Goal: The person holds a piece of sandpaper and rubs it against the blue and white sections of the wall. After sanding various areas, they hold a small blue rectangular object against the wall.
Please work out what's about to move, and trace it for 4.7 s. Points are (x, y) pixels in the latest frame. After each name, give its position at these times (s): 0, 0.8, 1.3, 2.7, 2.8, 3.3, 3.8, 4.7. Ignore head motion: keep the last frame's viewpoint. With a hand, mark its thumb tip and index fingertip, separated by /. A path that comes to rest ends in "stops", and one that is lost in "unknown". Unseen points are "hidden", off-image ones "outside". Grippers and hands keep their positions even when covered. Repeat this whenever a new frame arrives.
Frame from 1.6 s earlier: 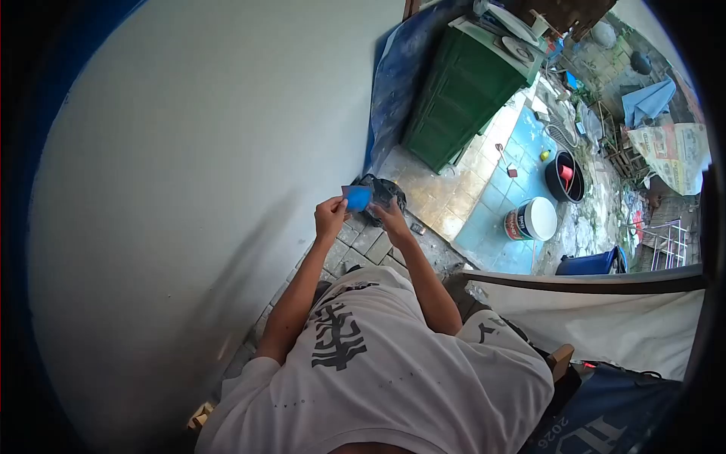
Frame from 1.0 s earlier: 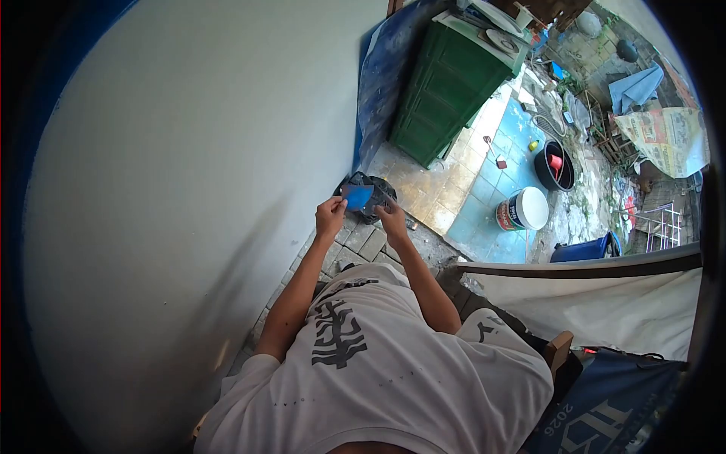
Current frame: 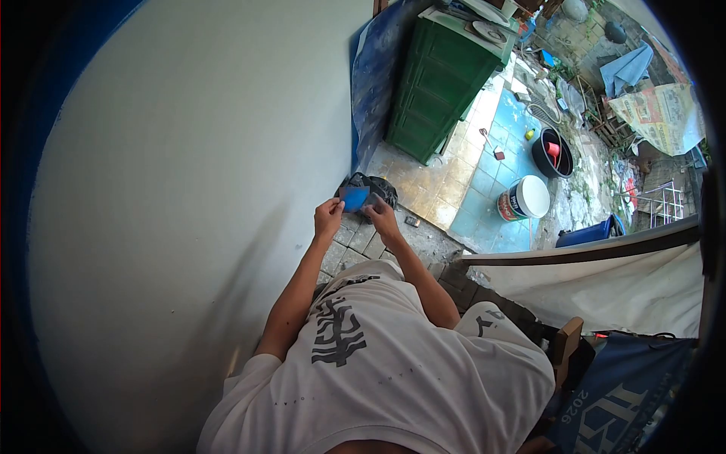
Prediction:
blue-stained sandpaper sheet: (355, 199) (348, 205) (349, 210) (347, 209) (348, 209) (348, 209) (352, 225) (353, 202)
left hand: (343, 202)/(342, 202) (334, 207)/(334, 203) (336, 211)/(336, 205) (339, 211)/(339, 201) (338, 211)/(338, 201) (338, 211)/(339, 204) (343, 220)/(343, 220) (343, 204)/(343, 203)
right hand: (362, 208)/(380, 191) (368, 206)/(364, 204) (366, 208)/(365, 208) (366, 212)/(380, 195) (371, 207)/(386, 194) (371, 209)/(369, 203) (364, 213)/(364, 211) (365, 207)/(377, 192)

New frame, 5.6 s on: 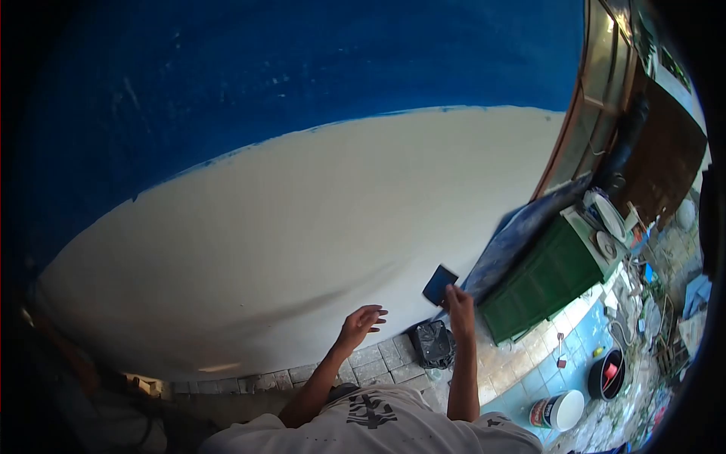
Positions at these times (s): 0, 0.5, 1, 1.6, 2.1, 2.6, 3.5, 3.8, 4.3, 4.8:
blue-stained sandpaper sheet: (440, 285) (411, 34) (361, 18) (406, 48) (326, 69) (367, 46) (311, 79) (336, 87) (396, 50) (436, 32)
left hand: (377, 315)/(381, 308) (312, 329)/(314, 321) (288, 354)/(292, 348) (275, 361)/(279, 354) (272, 353)/(277, 349) (270, 351)/(275, 346) (274, 342)/(281, 338) (279, 343)/(287, 339) (292, 335)/(301, 332) (324, 325)/(332, 323)
right hand: (449, 286)/(442, 294) (401, 70)/(400, 33) (365, 62)/(345, 19) (399, 90)/(397, 45) (334, 107)/(317, 59) (362, 77)/(353, 33) (325, 108)/(306, 59) (357, 104)/(320, 63) (399, 96)/(388, 43) (429, 76)/(432, 24)

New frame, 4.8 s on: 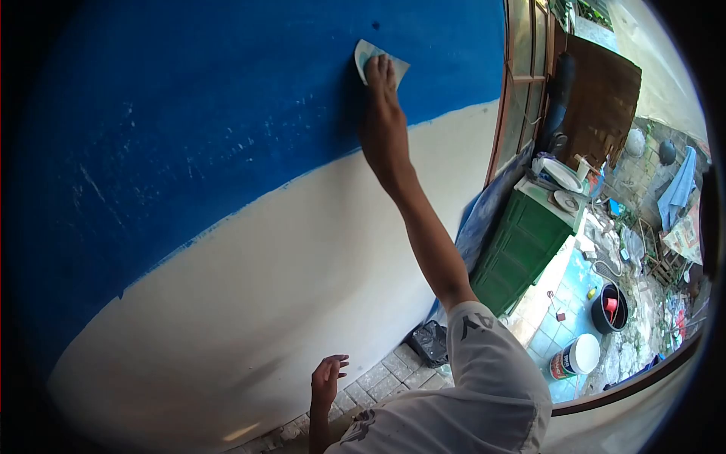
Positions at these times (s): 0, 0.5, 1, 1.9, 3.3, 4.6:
blue-stained sandpaper sheet: (380, 65) (353, 75) (329, 91) (379, 72) (286, 113) (284, 129)
left hand: (337, 362)/(342, 357) (352, 354)/(356, 349) (353, 354)/(356, 348) (343, 354)/(347, 349) (294, 356)/(294, 346) (280, 313)/(274, 296)
right hand: (380, 108)/(377, 58) (356, 108)/(352, 64) (336, 118)/(329, 79) (379, 123)/(372, 72) (302, 149)/(270, 125) (288, 163)/(260, 148)

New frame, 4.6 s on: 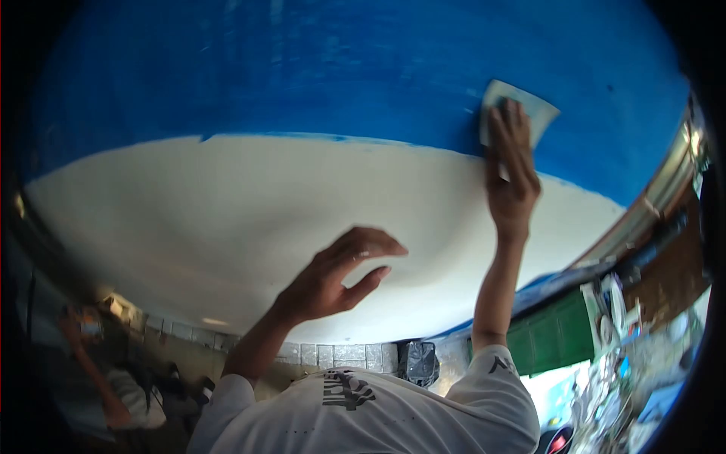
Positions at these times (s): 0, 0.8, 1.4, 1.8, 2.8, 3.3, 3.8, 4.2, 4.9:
blue-stained sandpaper sheet: (516, 113) (525, 117) (528, 119) (533, 110) (522, 96) (527, 50) (541, 69) (541, 94) (553, 109)
left hand: (386, 271)/(401, 254) (505, 150)/(531, 145) (519, 151)/(543, 141) (519, 137)/(544, 130) (505, 132)/(540, 122) (518, 80)/(540, 75) (525, 93)/(548, 94) (520, 121)/(552, 121) (527, 122)/(561, 134)
right hand: (491, 142)/(490, 111) (538, 188)/(584, 155) (466, 312)/(457, 309) (448, 323)/(439, 321) (424, 340)/(414, 338) (414, 353)/(404, 350) stops

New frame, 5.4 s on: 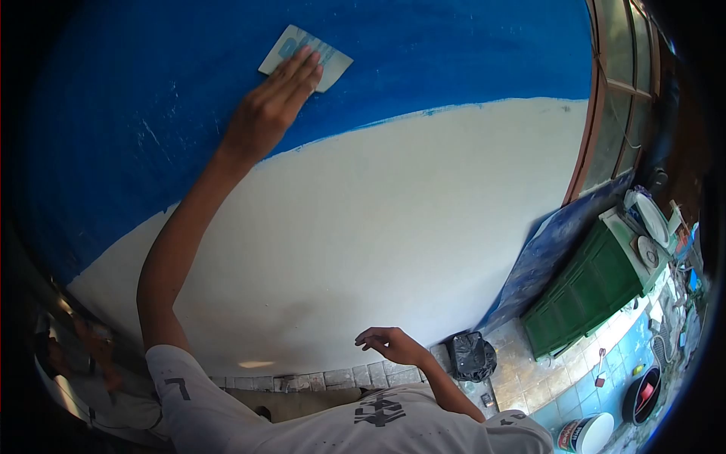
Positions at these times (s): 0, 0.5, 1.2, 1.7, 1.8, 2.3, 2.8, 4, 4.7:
blue-stained sandpaper sheet: (305, 60) (316, 75) (330, 61) (358, 74) (347, 48) (368, 30) (329, 47) (388, 77) (362, 79)
left hand: (307, 94)/(323, 74) (314, 110)/(335, 88) (326, 88)/(348, 70) (351, 101)/(374, 86) (344, 79)/(363, 60) (361, 60)/(385, 41) (320, 77)/(343, 58) (378, 97)/(404, 89) (348, 99)/(365, 86)
right hand: (369, 341)/(360, 340) (365, 345)/(356, 343) (370, 333)/(362, 332) (373, 333)/(366, 333) (373, 331)/(367, 331) (371, 335)/(364, 334) (386, 333)/(378, 332) (375, 345)/(368, 344) (385, 339)/(379, 338)

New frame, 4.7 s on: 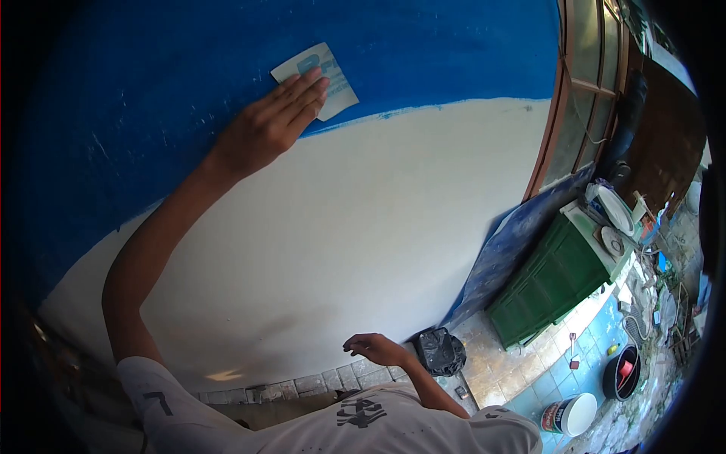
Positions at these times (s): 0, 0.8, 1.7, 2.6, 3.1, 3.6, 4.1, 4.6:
blue-stained sandpaper sheet: (315, 82) (256, 62) (309, 79) (276, 58) (253, 76) (228, 80) (268, 65) (285, 34)
left hand: (300, 103)/(319, 89) (249, 103)/(269, 80) (297, 106)/(322, 90) (262, 91)/(288, 73) (243, 110)/(265, 86) (225, 119)/(248, 94) (266, 103)/(284, 81) (288, 81)/(309, 58)

